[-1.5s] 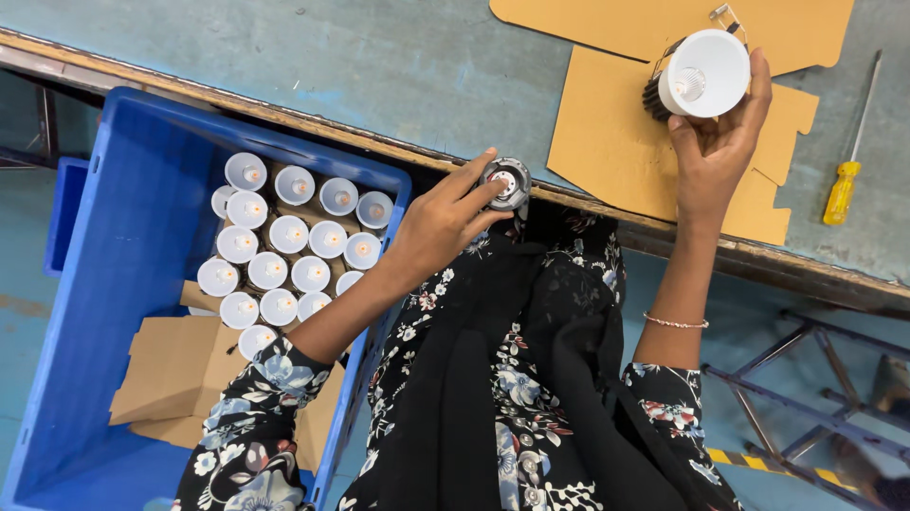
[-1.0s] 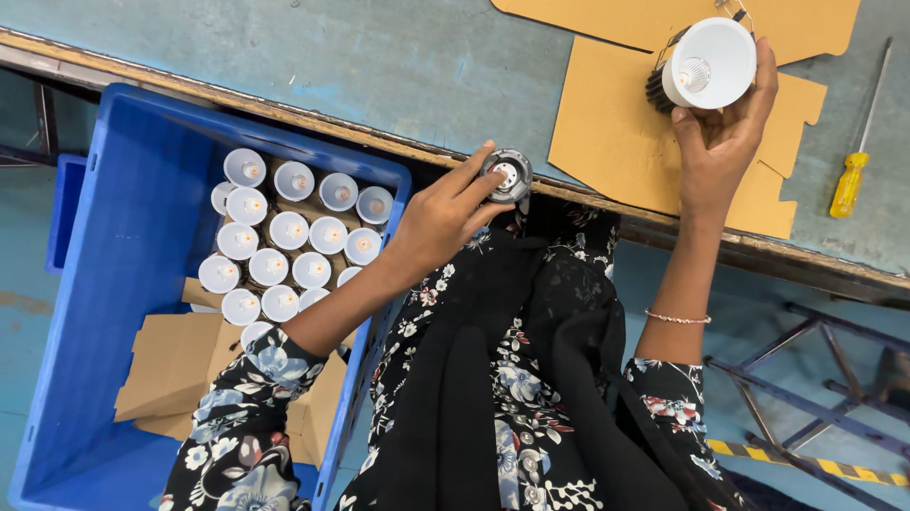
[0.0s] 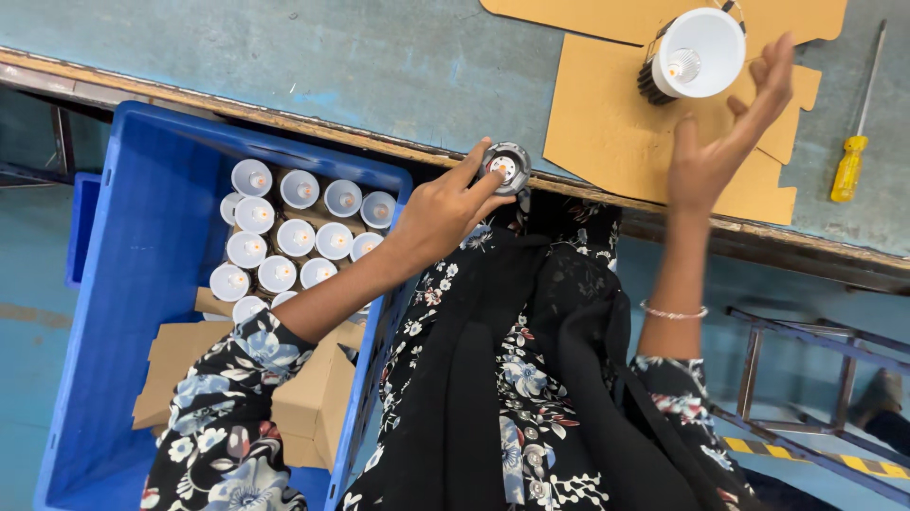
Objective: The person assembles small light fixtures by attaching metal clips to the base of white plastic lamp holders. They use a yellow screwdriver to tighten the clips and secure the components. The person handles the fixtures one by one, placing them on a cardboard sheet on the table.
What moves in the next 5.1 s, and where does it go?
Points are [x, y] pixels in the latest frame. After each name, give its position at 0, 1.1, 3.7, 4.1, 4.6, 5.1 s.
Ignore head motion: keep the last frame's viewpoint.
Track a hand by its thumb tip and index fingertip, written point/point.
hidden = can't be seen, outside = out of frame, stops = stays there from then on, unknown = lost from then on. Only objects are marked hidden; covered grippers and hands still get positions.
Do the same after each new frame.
left hand: [507, 205]/[494, 174] [527, 194]/[501, 133] outside outside [890, 127]/[879, 126] outside/[536, 0]
right hand: [680, 119]/[765, 52] [596, 177]/[593, 164] outside outside outside outside

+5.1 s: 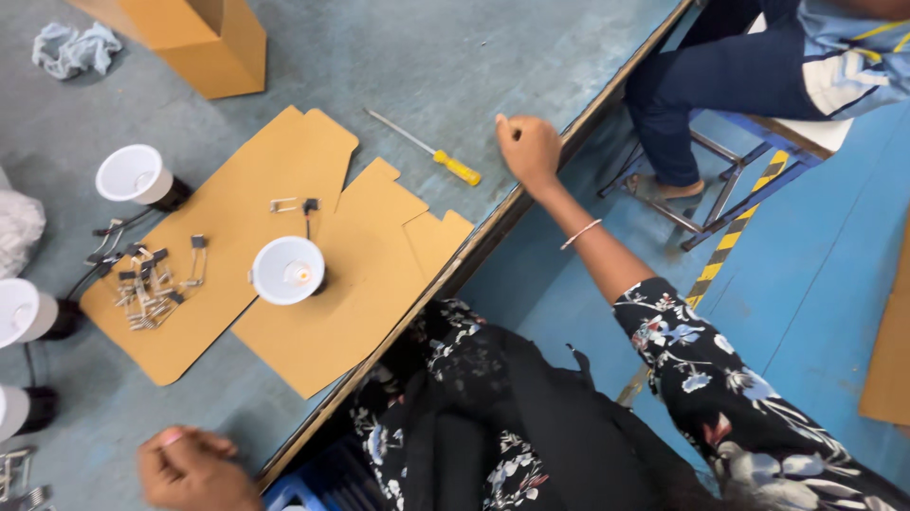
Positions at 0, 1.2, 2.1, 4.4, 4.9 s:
white lamp fixture with black heat sink: [290, 271] [290, 271] [271, 357] [413, 422] [423, 421]
metal spring clip with black tip: [294, 206] [294, 206] [294, 206] hidden [461, 421]
left hand: [171, 436]/[195, 435] [207, 424]/[230, 428] [276, 431]/[202, 428] [416, 442]/[395, 424] [421, 444]/[408, 421]
right hand: [498, 118]/[512, 140] [502, 94]/[517, 120] [269, 414]/[240, 373] [325, 341]/[331, 336] [439, 436]/[429, 444]

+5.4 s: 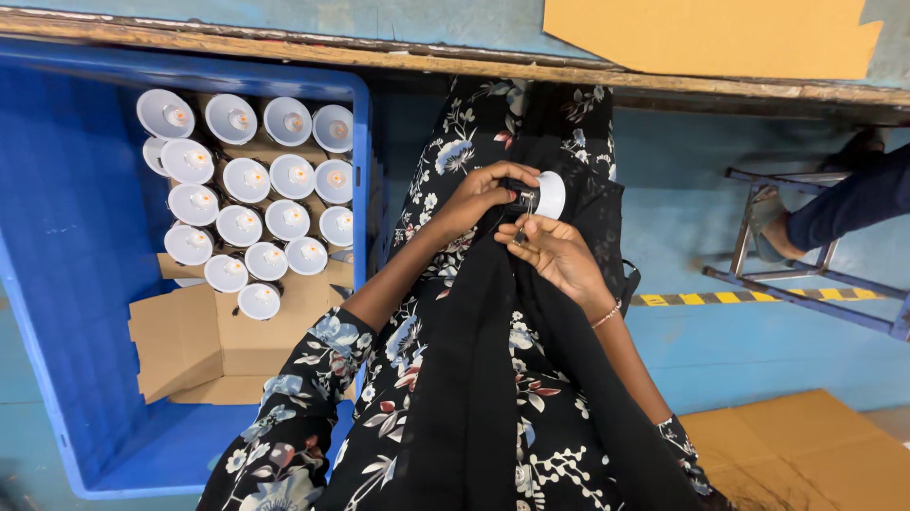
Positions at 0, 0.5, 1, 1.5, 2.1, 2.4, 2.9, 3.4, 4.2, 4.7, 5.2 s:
white lamp fixture with black heat sink: [535, 197] [541, 196] [544, 196] [547, 198] [540, 201] [544, 201] [545, 207] [548, 201] [544, 201] [674, 128] [696, 40]
metal spring clip with black tip: [523, 223] [534, 222] [547, 214] [545, 198] [536, 193] [536, 192] [533, 197] [535, 191] [542, 184] [724, 136] [721, 95]
left hand: [513, 195]/[534, 184] [536, 201]/[539, 195] [542, 206]/[544, 197] [534, 206]/[535, 192] [530, 202]/[529, 187] [530, 199]/[528, 186] [525, 204]/[530, 193] [528, 199]/[532, 186] [524, 191]/[533, 180] [501, 178]/[515, 155] outside
right hand: [534, 223]/[517, 225] [539, 227]/[530, 227] [547, 215]/[554, 210] [545, 214]/[540, 182] [543, 201]/[533, 183] [544, 197]/[534, 182] [542, 202]/[537, 191] [547, 193]/[542, 182] [544, 205]/[554, 191] [689, 154]/[719, 150] [680, 52]/[702, 74]

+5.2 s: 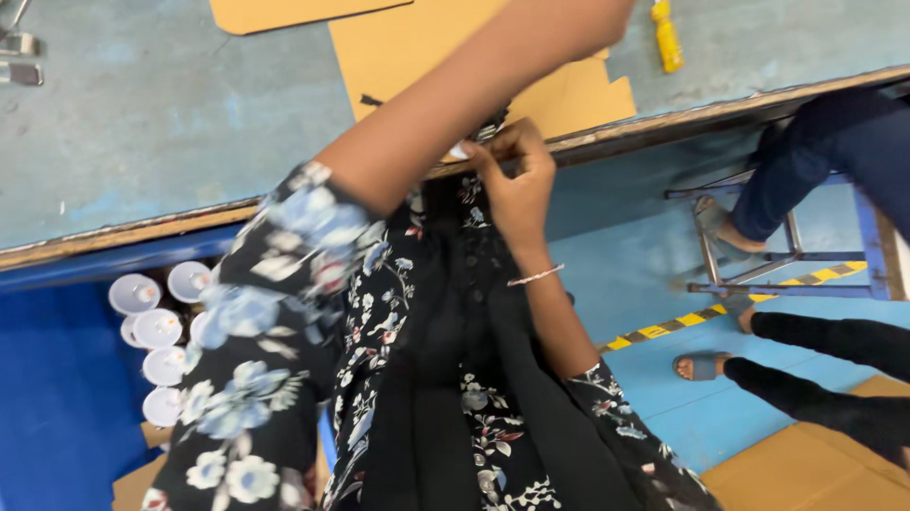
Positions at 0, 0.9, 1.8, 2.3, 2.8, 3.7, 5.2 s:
white lamp fixture with black heat sink: [476, 132] [449, 97] [435, 94] [435, 92] [437, 85] [433, 99] [415, 92]
yellow screwdriver: [661, 14] hidden outside outside outside outside outside
metal spring clip with black tip: [499, 170] [467, 118] [455, 115] [458, 115] [454, 107] hidden hidden
right hand: [468, 144]/[494, 154] [462, 125]/[472, 136] [450, 121]/[459, 134] [465, 117]/[463, 131] [447, 122]/[468, 114] [475, 93]/[411, 57] [443, 113]/[450, 113]

